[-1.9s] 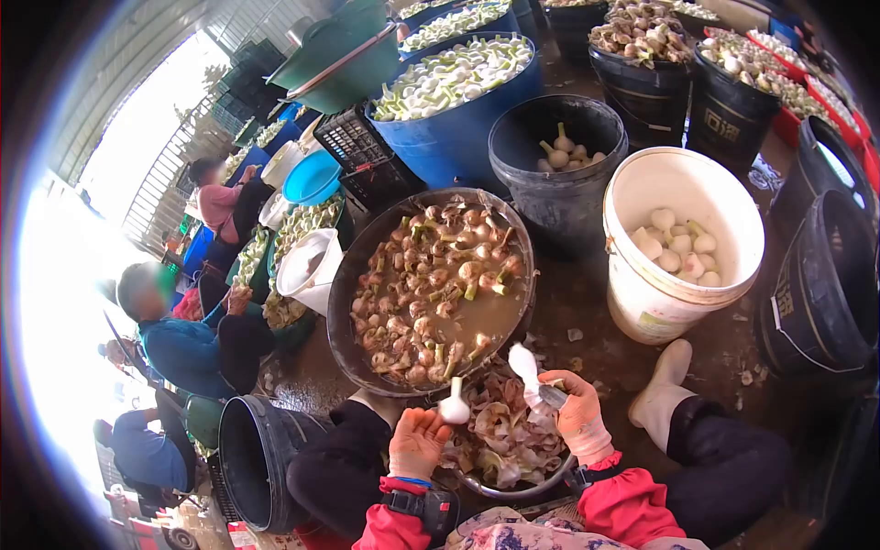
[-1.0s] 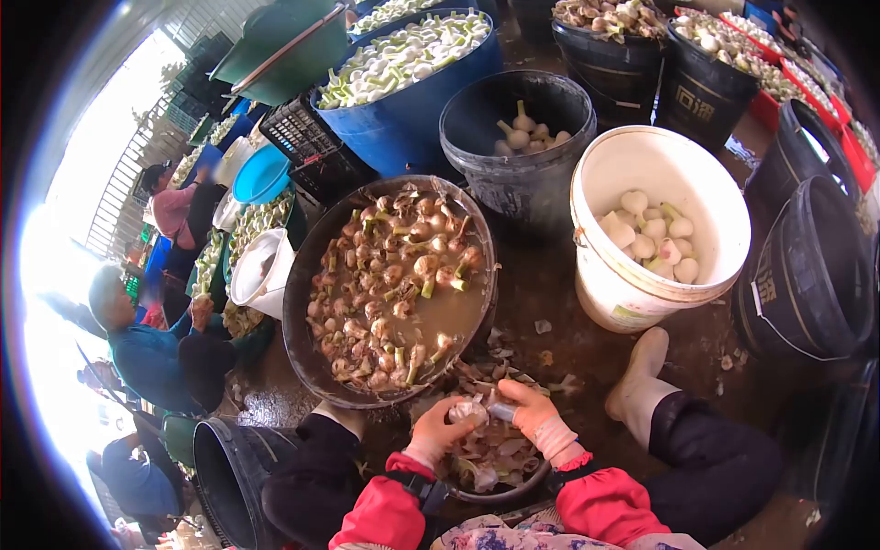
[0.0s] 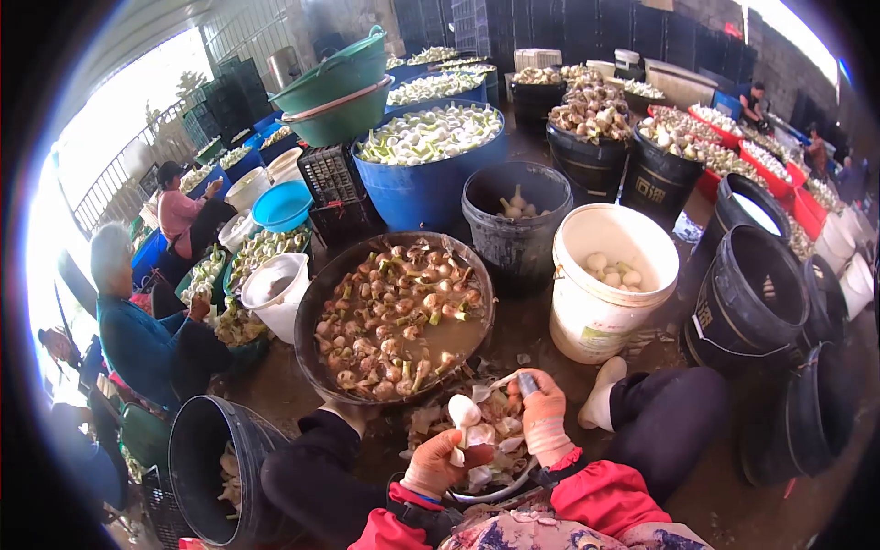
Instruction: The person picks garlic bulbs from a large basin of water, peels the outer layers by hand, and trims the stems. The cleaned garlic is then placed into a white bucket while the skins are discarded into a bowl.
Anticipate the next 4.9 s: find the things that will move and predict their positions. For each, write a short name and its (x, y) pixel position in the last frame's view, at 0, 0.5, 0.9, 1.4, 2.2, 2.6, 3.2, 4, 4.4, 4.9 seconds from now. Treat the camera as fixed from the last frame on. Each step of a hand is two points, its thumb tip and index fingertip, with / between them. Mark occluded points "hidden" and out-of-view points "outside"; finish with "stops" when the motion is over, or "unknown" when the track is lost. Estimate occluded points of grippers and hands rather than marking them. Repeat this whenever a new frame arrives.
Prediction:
small metal knife: (528, 385) (463, 424) (494, 206) (486, 278) (470, 407) (473, 412) (446, 443) (474, 422) (458, 429) (469, 425)
garlic bulb: (463, 411) (459, 417) (505, 196) hidden hidden hidden hidden hidden hidden hidden
garlic bulb: hidden hidden hidden hidden (451, 408) (447, 413) (428, 423) (382, 432) (416, 427) (473, 256)
left hand: (454, 434)/(476, 432) (458, 445)/(465, 446) (486, 458)/(477, 450) (469, 408)/(466, 407) (463, 420)/(442, 398) (451, 415)/(438, 403) (386, 388)/(405, 398) (355, 417)/(381, 415) (399, 415)/(428, 418) (440, 250)/(465, 259)
right hand: (523, 384)/(517, 373) (454, 420)/(449, 393) (505, 196)/(516, 183) (469, 305)/(463, 308) (469, 408)/(464, 385) (467, 407)/(460, 387) (444, 443)/(439, 437) (482, 431)/(464, 416) (462, 428)/(447, 423) (473, 425)/(458, 416)

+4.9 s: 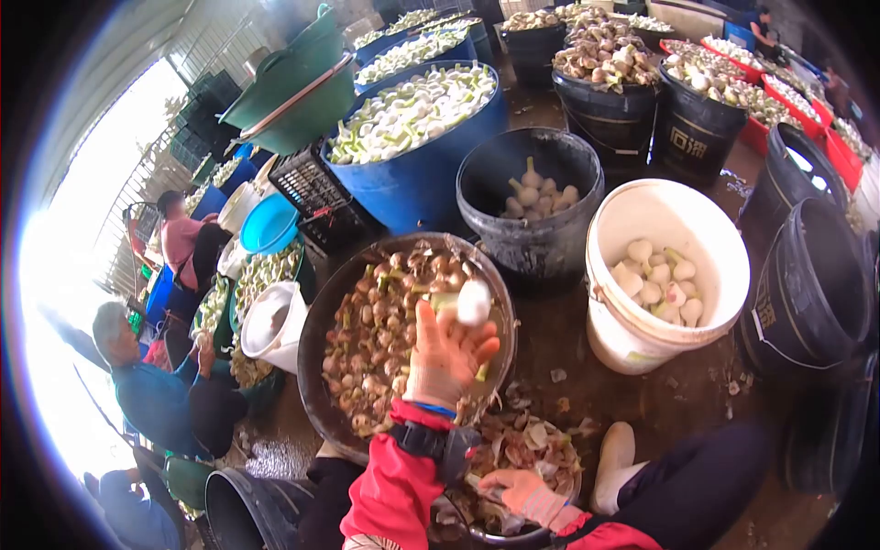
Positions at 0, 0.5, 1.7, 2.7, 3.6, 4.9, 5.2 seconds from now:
small metal knife: (492, 494) (500, 466) (510, 500) (484, 504) (474, 521) (476, 504) (497, 493)
large garlic bulb: (472, 346) (477, 366) (454, 491) (457, 471) (450, 518) (442, 494) (428, 485)
left hand: (422, 306)/(462, 305) (491, 360)/(475, 347) (424, 481)/(467, 481) (455, 510)/(429, 465) (454, 527)/(445, 494) (412, 492)/(429, 485) (403, 487)/(421, 482)
right hand: (497, 494)/(480, 484) (495, 464)/(492, 454) (505, 504)/(485, 482) (473, 507)/(473, 494) (469, 518)/(458, 492) (483, 503)/(469, 488) (488, 497)/(480, 476)

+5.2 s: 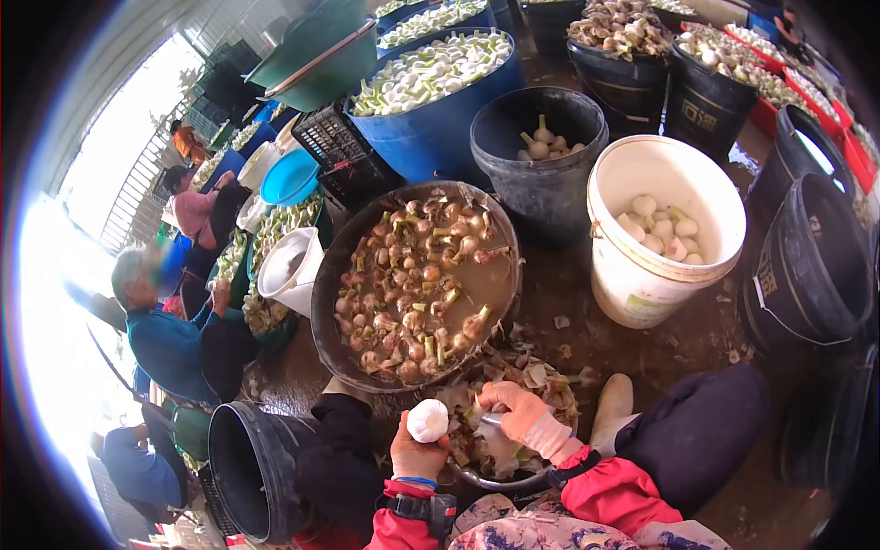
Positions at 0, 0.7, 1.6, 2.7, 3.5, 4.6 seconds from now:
small metal knife: (492, 418) hidden (502, 394) (492, 415) hidden hidden
large garlic bulb: (428, 421) (513, 358) hidden hidden hidden hidden
garlic bulb: (473, 326) hidden (468, 326) (472, 417) (456, 411) (432, 401)
left hand: (403, 413)/(420, 408) (501, 350)/(510, 340) (482, 337)/(481, 320) (440, 410)/(453, 397) (482, 427)/(450, 398) (406, 382)/(428, 382)
right hand: (483, 422)/(477, 400) (486, 451)/(476, 445) (500, 393)/(495, 381) (482, 415)/(470, 405) (473, 440)/(461, 429) (495, 444)/(476, 424)

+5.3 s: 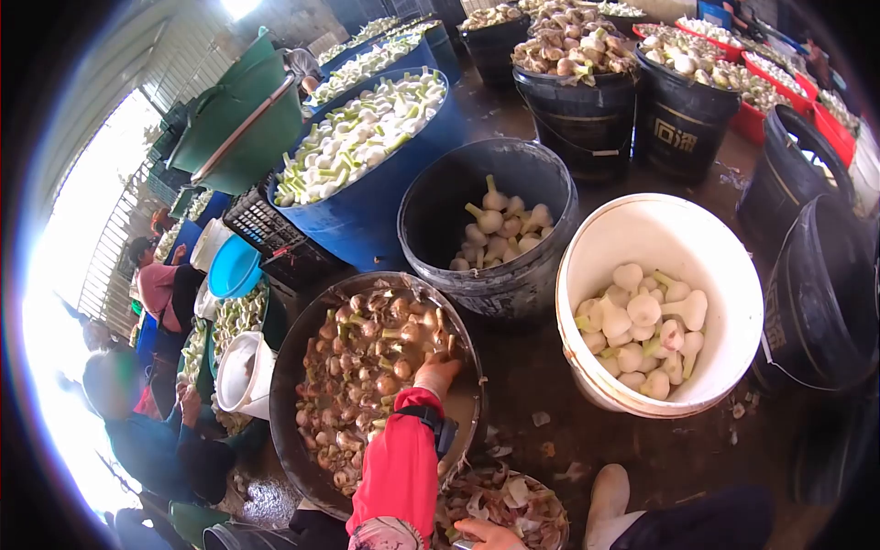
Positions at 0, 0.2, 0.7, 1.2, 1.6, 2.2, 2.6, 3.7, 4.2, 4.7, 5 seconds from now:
small metal knife: (463, 544) (465, 538) (489, 535) (487, 542) outside outside outside outside outside outside outside
reddish garlic bulb: (449, 376) (451, 376) (467, 536) outside outside outside outside outside outside (437, 549) outside
left hand: (455, 364)/(452, 359) (463, 385)/(462, 378) outside/(468, 528) outside/(441, 534) outside/(430, 536) outside/(441, 545) outside/(438, 532) outside/(431, 540) outside outside (400, 547)/outside
right hand: (454, 544)/(456, 527) (460, 535)/(460, 522) (492, 534)/(487, 504) (487, 540)/(483, 512) outside/(467, 533) outside outside outside outside outside outside

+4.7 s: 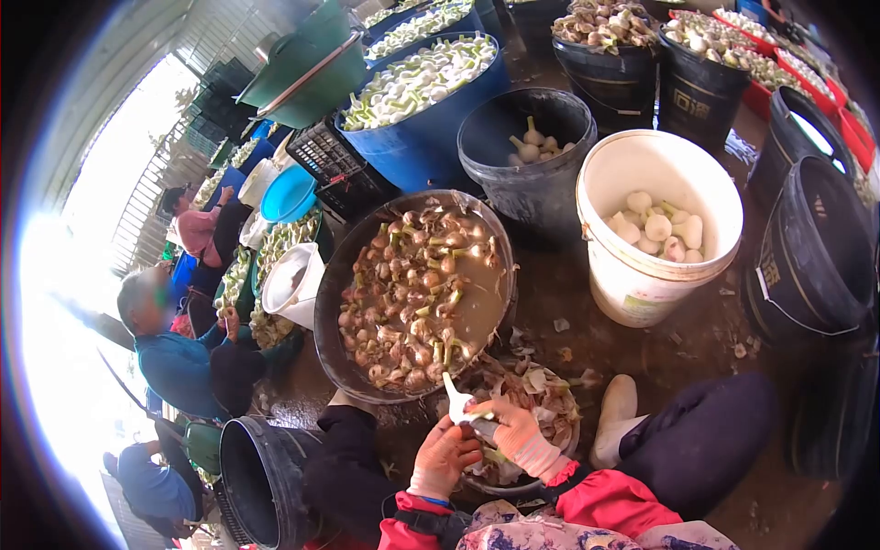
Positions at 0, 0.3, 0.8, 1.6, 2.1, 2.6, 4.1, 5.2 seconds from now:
small metal knife: (484, 429) (482, 433) (498, 422) (496, 428) (490, 432) (482, 438) (482, 424) (507, 407)
reddish garlic bulb: (462, 408) (448, 422) (423, 426) hidden hidden hidden hidden hidden
small garlic bulb: hidden hidden hidden hidden hidden hidden (464, 422) (443, 454)
left hand: (449, 423)/(461, 419) (428, 405)/(446, 415) (397, 422)/(421, 416) (297, 441)/(314, 443) (366, 406)/(377, 399) (482, 341)/(476, 335) (443, 415)/(454, 403) (430, 441)/(440, 428)
right hand: (485, 426)/(470, 413) (477, 427)/(465, 422) (499, 415)/(496, 395) (492, 437)/(491, 401) (490, 440)/(481, 427) (492, 435)/(474, 414) (476, 423)/(470, 403) (502, 408)/(498, 404)

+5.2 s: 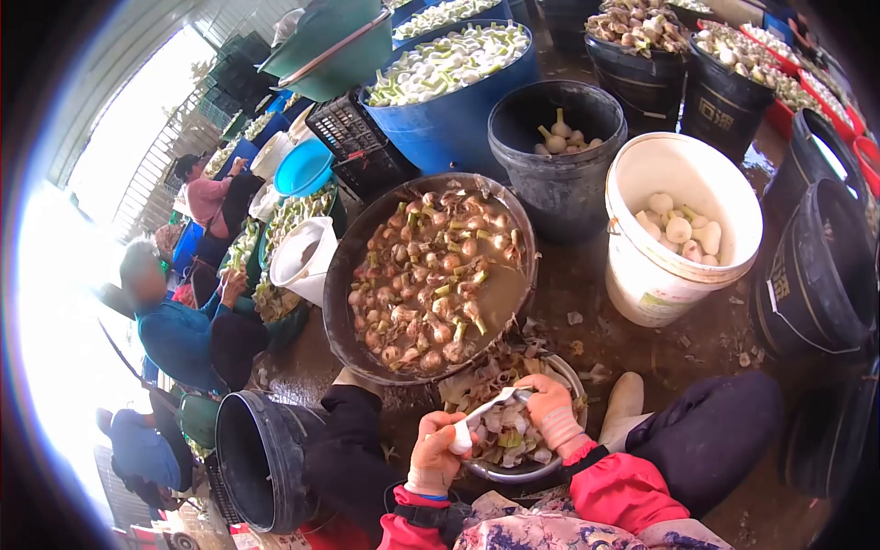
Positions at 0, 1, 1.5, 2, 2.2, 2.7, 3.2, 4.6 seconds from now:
small metal knife: (523, 395) (537, 382) (498, 435) (493, 416) (508, 384) (509, 400) (510, 401) (514, 408)
small garlic bulb: (458, 439) (441, 418) (234, 444) hidden hidden hidden hidden hidden
garlic bulb: hidden hidden hidden hidden (459, 347) (496, 405) (478, 405) (452, 446)
left hand: (446, 425)/(455, 412) (407, 419)/(430, 410) (273, 382)/(293, 364) (473, 350)/(474, 338) (470, 361)/(472, 334) (509, 416)/(486, 382) (462, 405)/(480, 395) (426, 433)/(449, 416)
right hand: (517, 396)/(513, 391) (534, 378)/(529, 379) (495, 429)/(485, 414) (500, 416)/(488, 401) (507, 389)/(498, 370) (512, 400)/(507, 368) (508, 400)/(495, 376) (510, 400)/(505, 393)

